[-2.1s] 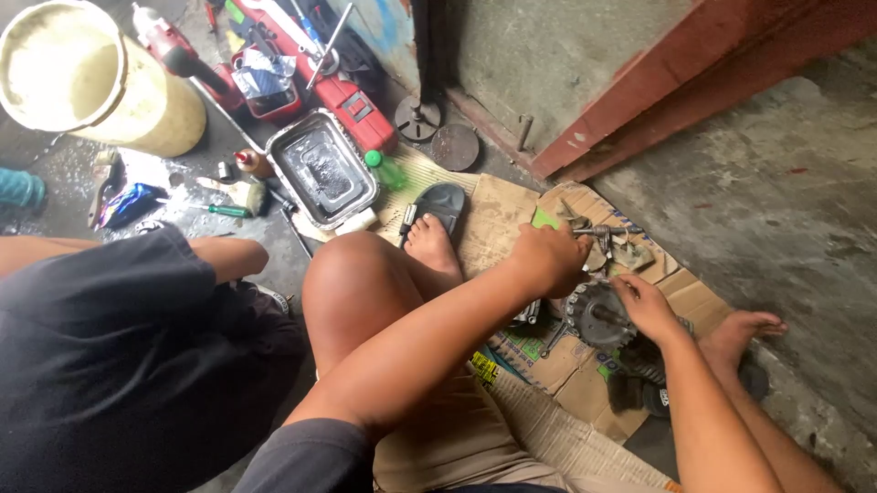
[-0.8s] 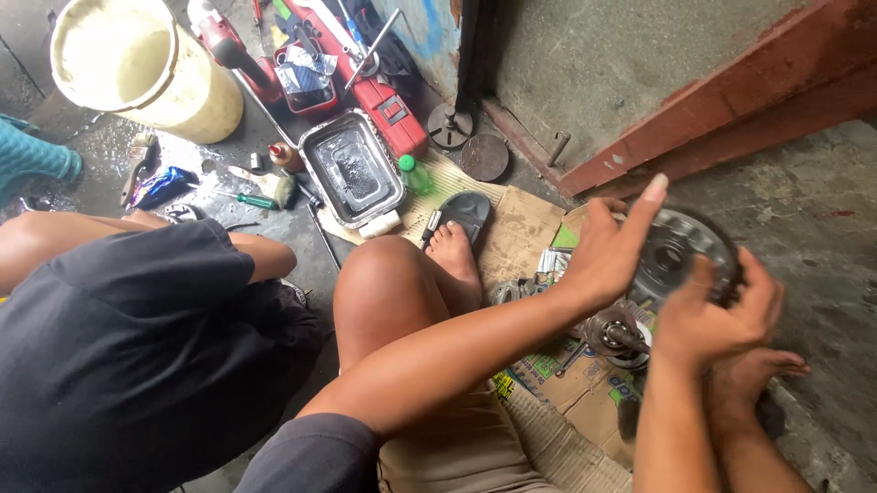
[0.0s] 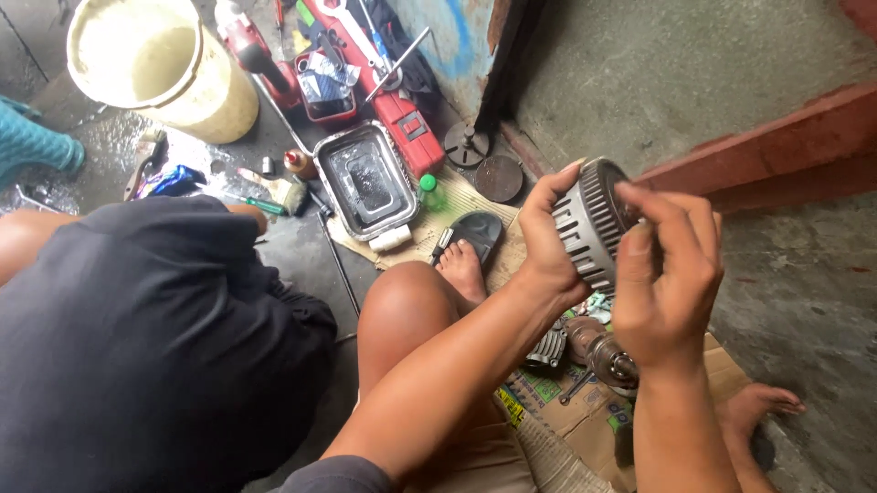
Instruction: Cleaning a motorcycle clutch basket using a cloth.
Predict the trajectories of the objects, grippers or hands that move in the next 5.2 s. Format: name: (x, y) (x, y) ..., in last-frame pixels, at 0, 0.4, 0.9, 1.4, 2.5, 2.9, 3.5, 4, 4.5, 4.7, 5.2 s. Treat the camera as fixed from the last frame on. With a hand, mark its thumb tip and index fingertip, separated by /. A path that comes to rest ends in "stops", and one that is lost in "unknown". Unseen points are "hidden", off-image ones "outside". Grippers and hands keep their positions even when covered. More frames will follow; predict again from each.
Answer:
round metal clutch basket with gear: (598, 226) (594, 220) (600, 222) (625, 241) (632, 215) (629, 209) (640, 228) (644, 237) (629, 220) (625, 214) (590, 189)
left hand: (564, 172)/(593, 182) (579, 168)/(624, 139) (577, 174)/(628, 136) (613, 202)/(665, 154) (601, 182)/(641, 187) (596, 172)/(630, 170) (628, 199)/(671, 168) (638, 213)/(688, 173) (616, 194)/(664, 155) (607, 189)/(655, 150) (560, 158)/(591, 153)
right hand: (624, 233)/(619, 192) (618, 248)/(643, 161) (603, 282)/(639, 237) (606, 295)/(639, 227) (645, 253)/(657, 220) (644, 268)/(668, 228) (661, 270)/(707, 237) (666, 273)/(710, 227) (640, 268)/(669, 228) (637, 269)/(660, 231) (620, 273)/(630, 240)

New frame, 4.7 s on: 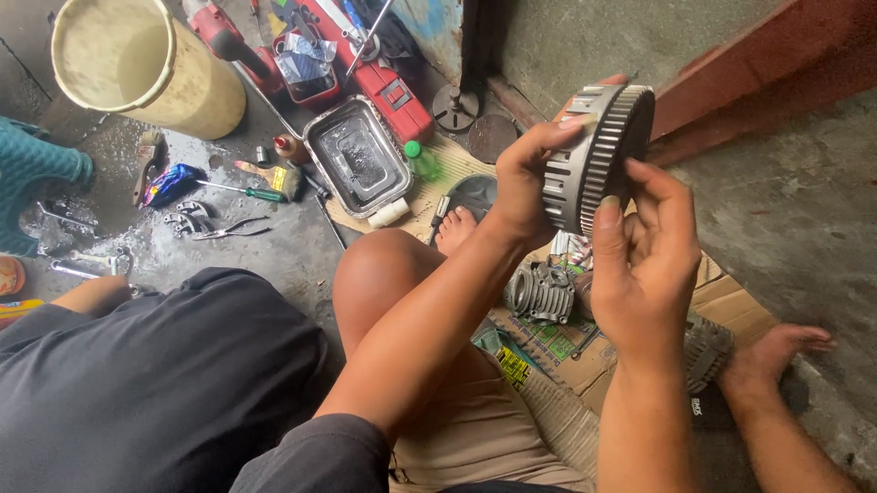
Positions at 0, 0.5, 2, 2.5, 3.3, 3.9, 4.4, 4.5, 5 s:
round metal clutch basket with gear: (598, 160) (562, 139) (568, 150) (566, 151) (575, 162) (583, 167) (581, 165) (570, 160) (567, 156)
left hand: (568, 134)/(616, 85) (521, 109)/(553, 100) (522, 120)/(553, 122) (520, 120)/(551, 125) (536, 133)/(561, 132) (545, 135)/(568, 146) (538, 136)/(563, 136) (521, 134)/(543, 128) (517, 126)/(548, 120)
right hand: (602, 212)/(623, 169) (587, 218)/(594, 182) (576, 221)/(601, 167) (573, 224)/(601, 167) (572, 225)/(604, 157) (576, 225)/(614, 157) (575, 226)/(612, 153) (568, 230)/(607, 154) (581, 229)/(601, 175)

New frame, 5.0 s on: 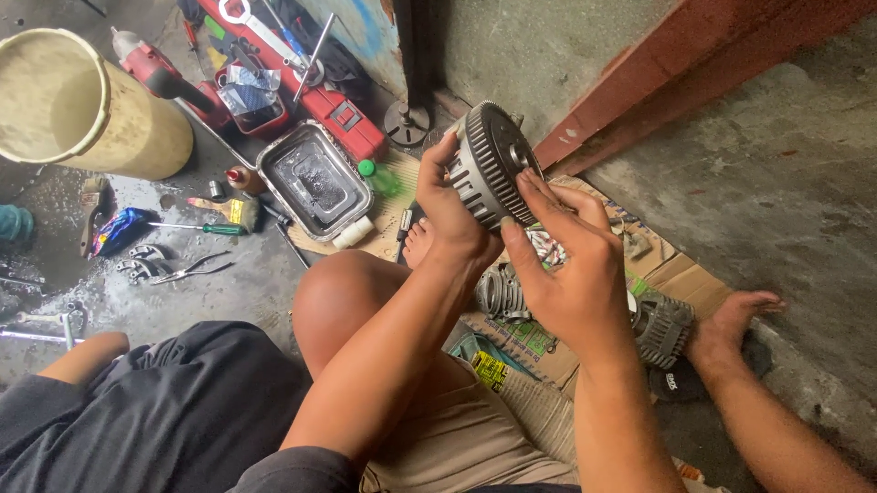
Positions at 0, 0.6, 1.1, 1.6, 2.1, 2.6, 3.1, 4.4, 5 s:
round metal clutch basket with gear: (491, 166) (523, 180) (493, 164) (548, 212) (567, 236) (576, 242) (569, 238) (574, 251) (544, 208)
left hand: (445, 141)/(473, 133) (475, 155)/(504, 151) (444, 139)/(476, 133) (514, 168)/(543, 180) (544, 194)/(570, 204) (556, 180)/(581, 198) (550, 193)/(570, 211) (554, 221)/(590, 193) (518, 157)/(556, 153)
right hand: (508, 234)/(519, 182) (519, 223)/(570, 166) (516, 233)/(542, 174) (569, 213)/(577, 147) (615, 207)/(602, 143) (694, 216)/(677, 137) (605, 209)/(617, 143) (638, 210)/(627, 130) (588, 224)/(591, 145)

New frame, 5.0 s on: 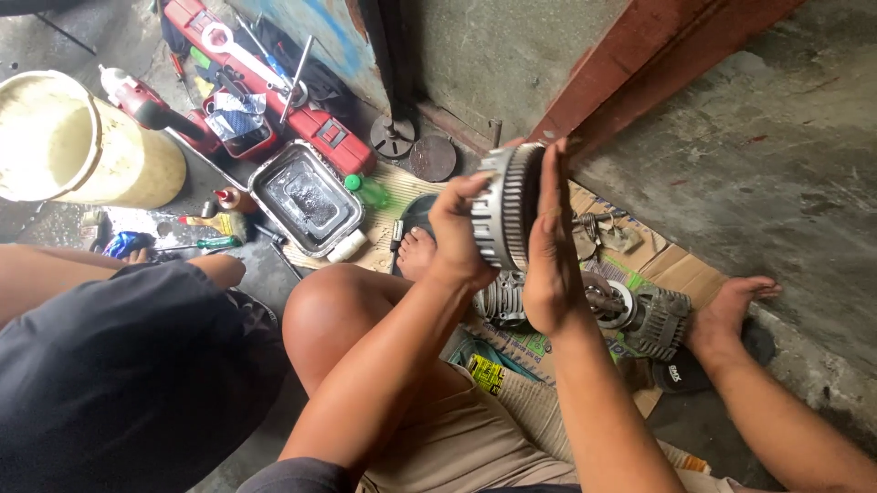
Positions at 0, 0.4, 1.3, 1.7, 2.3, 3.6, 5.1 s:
round metal clutch basket with gear: (508, 207) (474, 175) (536, 220) (545, 241) (547, 253) (548, 245) (549, 241)
left hand: (479, 161)/(515, 154) (421, 150)/(452, 150) (515, 165)/(544, 174) (533, 181)/(558, 199) (543, 202)/(558, 234) (538, 212)/(568, 180) (538, 218)/(556, 165)
right hand: (548, 218)/(547, 144) (501, 229)/(499, 168) (579, 202)/(568, 146) (585, 195)/(581, 146) (577, 220)/(581, 144) (598, 240)/(625, 134) (622, 201)/(618, 137)

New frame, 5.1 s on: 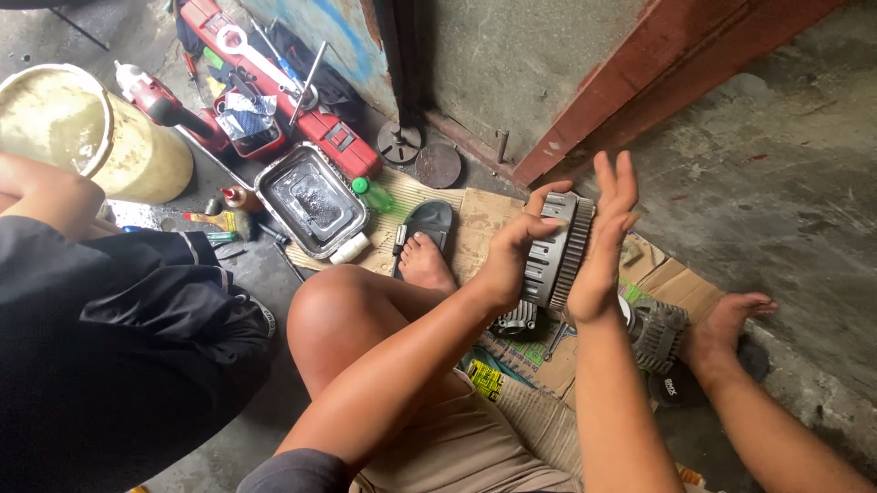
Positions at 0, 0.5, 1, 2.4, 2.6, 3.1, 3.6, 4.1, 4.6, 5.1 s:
round metal clutch basket with gear: (558, 251) (514, 215) (478, 203) (483, 212) (489, 216) (443, 212) (431, 207) (438, 206) (432, 201) (440, 219)
left hand: (547, 227)/(566, 175) (492, 191)/(508, 146) (455, 168)/(467, 149) (458, 173)/(474, 162) (463, 168)/(488, 174) (409, 168)/(441, 180) (400, 163)/(434, 176) (390, 164)/(416, 184) (381, 176)/(409, 169) (394, 179)/(422, 189)
right hand: (632, 213)/(629, 149) (541, 210)/(536, 152) (483, 219)/(487, 173) (483, 221)/(480, 181) (508, 239)/(489, 176) (470, 270)/(461, 195) (437, 278)/(451, 193) (507, 274)/(484, 230) (698, 271)/(695, 268) (609, 246)/(611, 245)

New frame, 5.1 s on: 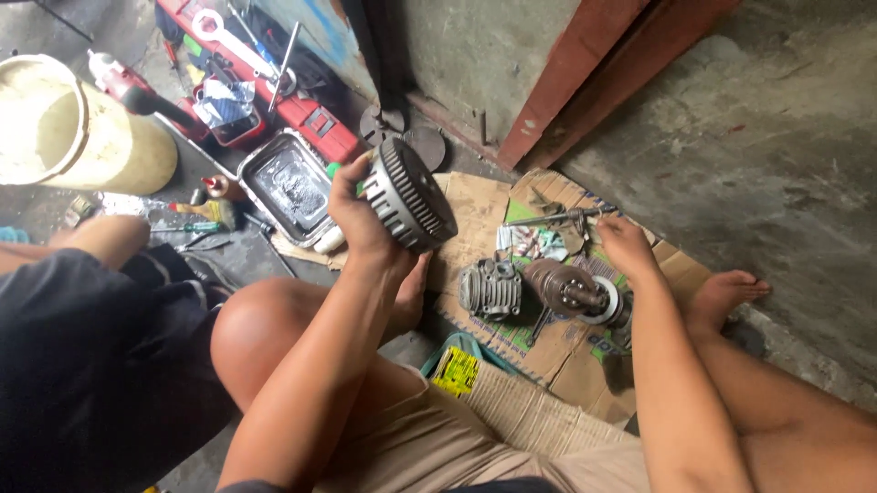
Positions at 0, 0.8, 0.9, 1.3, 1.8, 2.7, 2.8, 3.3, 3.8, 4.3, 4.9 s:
round metal clutch basket with gear: (407, 194) (396, 177) (397, 178) (402, 176) (400, 188) (414, 186) (416, 188) (421, 194) (427, 197) (407, 199) (410, 201)
small dirty beige cloth: (589, 230) (598, 217) (595, 214) (581, 186) (436, 154) (397, 162) (389, 170) (415, 199) (406, 203) (419, 203) (412, 215)
left hand: (357, 153)/(387, 163) (347, 135)/(375, 155) (352, 135)/(383, 153) (346, 136)/(380, 154) (339, 112)/(389, 136) (358, 166)/(405, 101) (357, 157)/(415, 106) (368, 175)/(413, 105) (380, 178)/(418, 108) (348, 138)/(402, 138) (358, 140)/(412, 146)
right hand: (598, 224)/(601, 222) (598, 237)/(598, 249) (596, 232)/(602, 243) (596, 185)/(605, 177) (420, 189)/(425, 181) (437, 202)/(407, 184) (424, 207)/(401, 176) (442, 188)/(438, 155) (433, 187)/(427, 161) (438, 185)/(426, 161) (446, 185)/(433, 169)

